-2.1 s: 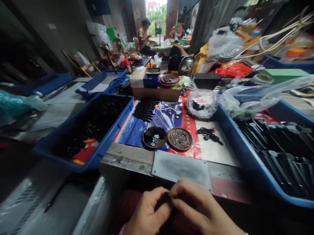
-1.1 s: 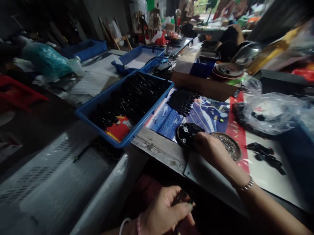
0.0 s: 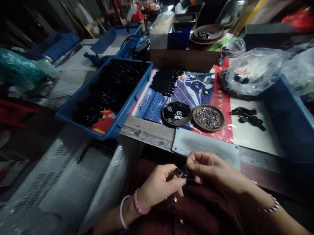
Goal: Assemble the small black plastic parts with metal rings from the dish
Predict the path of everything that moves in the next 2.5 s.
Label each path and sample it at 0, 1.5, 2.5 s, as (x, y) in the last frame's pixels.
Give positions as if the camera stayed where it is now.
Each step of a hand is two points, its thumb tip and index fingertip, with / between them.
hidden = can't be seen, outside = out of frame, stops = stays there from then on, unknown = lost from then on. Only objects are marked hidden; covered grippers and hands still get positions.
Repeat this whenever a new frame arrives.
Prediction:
small black plastic part: (177, 173) (177, 170) (183, 176)
right hand: (188, 164)/(192, 169) (185, 166)/(190, 167) (188, 176)/(183, 173)

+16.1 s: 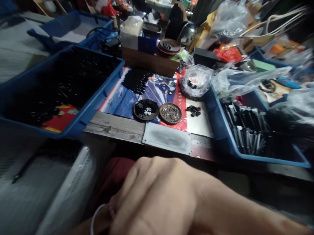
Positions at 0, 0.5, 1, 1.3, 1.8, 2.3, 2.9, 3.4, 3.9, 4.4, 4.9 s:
small black plastic part: hidden hidden (147, 167) (154, 170) (154, 171) (156, 172) (157, 174) (158, 175) (157, 175) (155, 174) (151, 171)
small round black and silver ring: hidden hidden hidden (158, 164) (160, 167) (161, 172) (164, 170) (165, 166) (166, 168) (159, 173) hidden

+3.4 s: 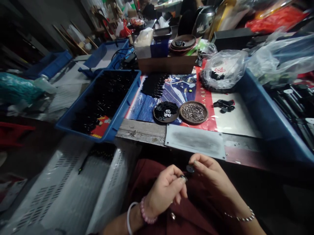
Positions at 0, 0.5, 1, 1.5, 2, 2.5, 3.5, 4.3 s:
small black plastic part: (183, 177) (182, 177) (180, 176) (176, 172) (175, 172) (175, 173) (177, 166) (181, 160)
small round black and silver ring: (190, 168) (191, 171) (184, 176) hidden hidden hidden hidden hidden
left hand: (185, 176)/(183, 181) (187, 178)/(183, 179) (188, 181)/(185, 173) (182, 180)/(181, 163) (180, 178)/(180, 164) (179, 175)/(182, 169) (179, 168)/(180, 167) (182, 166)/(184, 161)
right hand: (193, 161)/(192, 165) (193, 165)/(196, 170) (185, 171)/(189, 177) (179, 161)/(181, 168) (178, 162)/(177, 170) (179, 167)/(177, 171) (193, 111)/(196, 114) (187, 167)/(188, 170)

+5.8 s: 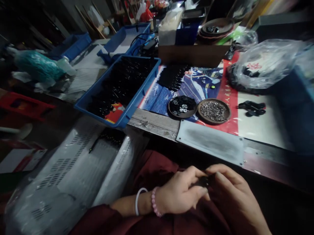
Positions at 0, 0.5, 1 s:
small black plastic part: (203, 181) (199, 176) (202, 177)
left hand: (207, 188)/(208, 180) (205, 181)/(205, 182) (208, 182)/(208, 178)
right hand: (212, 173)/(208, 172) (205, 171)/(203, 176) (208, 168)/(205, 171)

